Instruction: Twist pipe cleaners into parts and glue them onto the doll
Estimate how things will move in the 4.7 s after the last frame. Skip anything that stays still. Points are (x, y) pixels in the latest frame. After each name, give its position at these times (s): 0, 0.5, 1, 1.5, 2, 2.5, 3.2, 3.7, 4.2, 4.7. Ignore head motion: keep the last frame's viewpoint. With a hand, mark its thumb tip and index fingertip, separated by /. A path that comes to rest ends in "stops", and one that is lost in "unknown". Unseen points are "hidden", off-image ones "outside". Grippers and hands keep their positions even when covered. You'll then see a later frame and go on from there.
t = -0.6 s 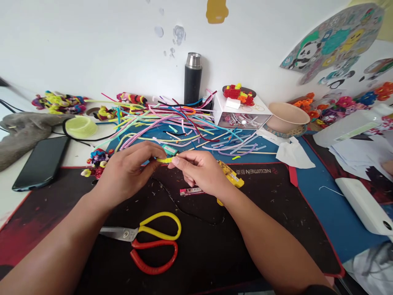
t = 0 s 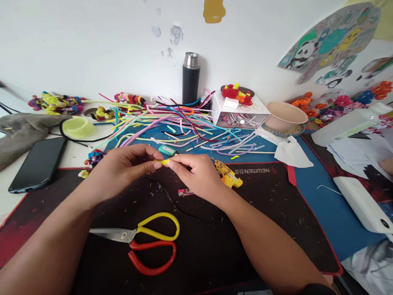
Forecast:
short yellow pipe cleaner piece: (165, 162) (170, 159) (171, 159) (171, 158) (169, 161) (169, 161) (167, 155) (168, 157) (170, 159) (173, 160)
left hand: (164, 162)/(161, 163) (162, 158)/(164, 161) (162, 160)/(164, 162) (168, 161)/(168, 161) (170, 161)/(166, 166) (170, 161)/(166, 163) (169, 158)/(166, 150) (166, 155)/(164, 158) (173, 158)/(166, 162) (172, 165)/(170, 167)
right hand: (167, 162)/(165, 172) (168, 161)/(165, 165) (168, 160)/(168, 167) (170, 161)/(166, 162) (169, 163)/(164, 168) (168, 164)/(164, 169) (169, 158)/(169, 165) (168, 159)/(169, 168) (170, 159)/(171, 171) (173, 163)/(184, 175)

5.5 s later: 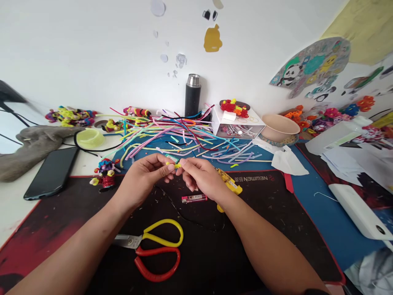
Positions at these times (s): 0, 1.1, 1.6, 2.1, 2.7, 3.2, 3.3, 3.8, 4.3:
short yellow pipe cleaner piece: (174, 165) (176, 166) (176, 165) (176, 167) (175, 167) (169, 162) (161, 157) (154, 157) (149, 167)
left hand: (180, 165)/(175, 168) (185, 169)/(177, 171) (181, 165)/(174, 169) (186, 170)/(178, 173) (180, 168)/(174, 171) (175, 165)/(170, 165) (168, 158)/(164, 159) (161, 156)/(161, 156) (149, 165)/(163, 163)
right hand: (179, 158)/(179, 175) (179, 165)/(186, 175) (184, 154)/(184, 173) (176, 162)/(190, 177) (177, 162)/(182, 178) (170, 169)/(178, 182) (170, 167)/(178, 182) (172, 162)/(178, 176) (159, 135)/(164, 146)

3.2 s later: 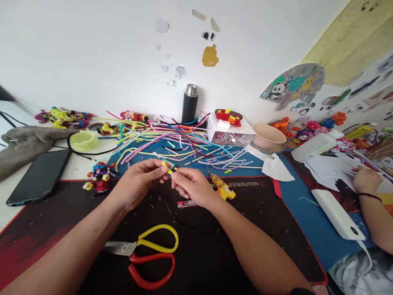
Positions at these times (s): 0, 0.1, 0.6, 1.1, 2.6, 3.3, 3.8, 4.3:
short yellow pipe cleaner piece: (167, 167) (160, 162) (153, 162) (149, 172) (159, 176) (155, 163) (159, 168) (159, 170)
long yellow pipe cleaner: hidden hidden hidden hidden (56, 69) (200, 203) (199, 203) (198, 207)
left hand: (173, 170)/(167, 170) (167, 163)/(162, 164) (161, 161)/(159, 162) (151, 170)/(163, 168) (162, 176)/(173, 175) (162, 161)/(158, 161) (167, 163)/(163, 163) (168, 166)/(164, 165)
right hand: (168, 174)/(175, 187) (168, 172)/(175, 187) (170, 167)/(175, 181) (157, 140)/(161, 151) outside (171, 160)/(171, 167) (168, 168)/(168, 172) (169, 169)/(169, 174)

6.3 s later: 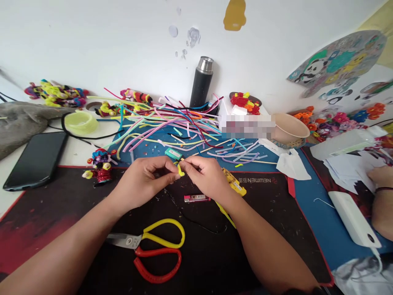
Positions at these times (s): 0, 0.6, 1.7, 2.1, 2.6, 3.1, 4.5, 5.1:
short yellow pipe cleaner piece: (179, 170) (170, 162) (172, 165) (173, 163) (174, 166) (180, 174) (175, 165) (176, 169)
long yellow pipe cleaner: (209, 188) (202, 200) (200, 197) (200, 197) (201, 190) (207, 187) (199, 193) (200, 189)
left hand: (179, 174)/(176, 179) (169, 162)/(169, 166) (171, 165)/(170, 169) (170, 162)/(172, 164) (170, 166)/(171, 172) (178, 176)/(178, 178) (176, 163)/(174, 162) (173, 169)/(175, 174)
right hand: (180, 163)/(182, 175) (172, 175)/(178, 188) (174, 175)/(180, 188) (175, 175)/(178, 184) (176, 173)/(180, 184) (181, 165)/(185, 177) (176, 173)/(184, 186) (174, 176)/(183, 186)

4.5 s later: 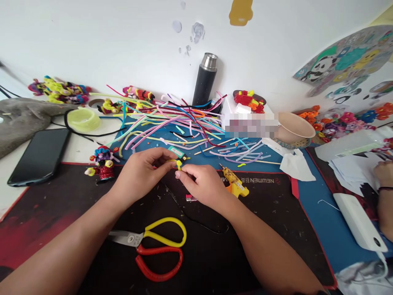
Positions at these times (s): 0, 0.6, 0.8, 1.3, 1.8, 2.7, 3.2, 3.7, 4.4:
short yellow pipe cleaner piece: (177, 163) (179, 168) (180, 170) (185, 171) (177, 162) (181, 166) (179, 166) (174, 162) (178, 171)
long yellow pipe cleaner: (201, 193) (203, 188) (205, 186) (212, 185) (200, 188) (203, 175) (207, 187) (196, 192) (202, 176)
left hand: (178, 162)/(177, 161) (175, 167)/(177, 173) (176, 168)/(178, 173) (183, 172)/(180, 174) (174, 162)/(174, 165) (176, 166)/(178, 170) (181, 167)/(180, 169) (173, 163)/(174, 162) (178, 172)/(180, 170)
right hand: (178, 172)/(186, 185) (176, 175)/(185, 184) (179, 174)/(184, 181) (185, 162)/(189, 173) (177, 172)/(182, 182) (185, 165)/(182, 171) (184, 164)/(184, 175) (177, 175)/(179, 184) (182, 167)/(185, 176)

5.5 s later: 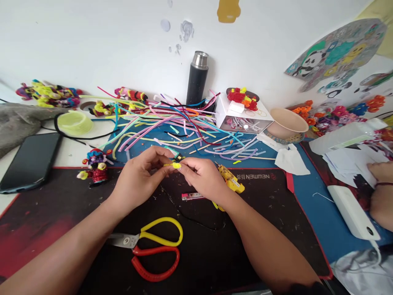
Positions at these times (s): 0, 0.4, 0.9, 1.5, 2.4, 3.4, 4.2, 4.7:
short yellow pipe cleaner piece: (173, 165) (172, 163) (168, 158) (171, 164) (169, 162) (170, 161) (168, 165) (171, 163)
long yellow pipe cleaner: (200, 184) (193, 188) (166, 201) (194, 193) (188, 181) (189, 180) (193, 204) (193, 201)
left hand: (175, 166)/(171, 160) (170, 162)/(172, 164) (166, 158)/(168, 158) (176, 167)/(174, 167) (179, 165)/(174, 165) (182, 165)/(174, 171) (182, 165)/(174, 172) (179, 163)/(175, 168)
right hand: (176, 164)/(184, 179) (172, 172)/(178, 184) (163, 181)/(180, 197) (175, 166)/(173, 167) (178, 163)/(175, 169) (179, 162)/(174, 166) (177, 166)/(173, 169) (178, 164)/(176, 168)

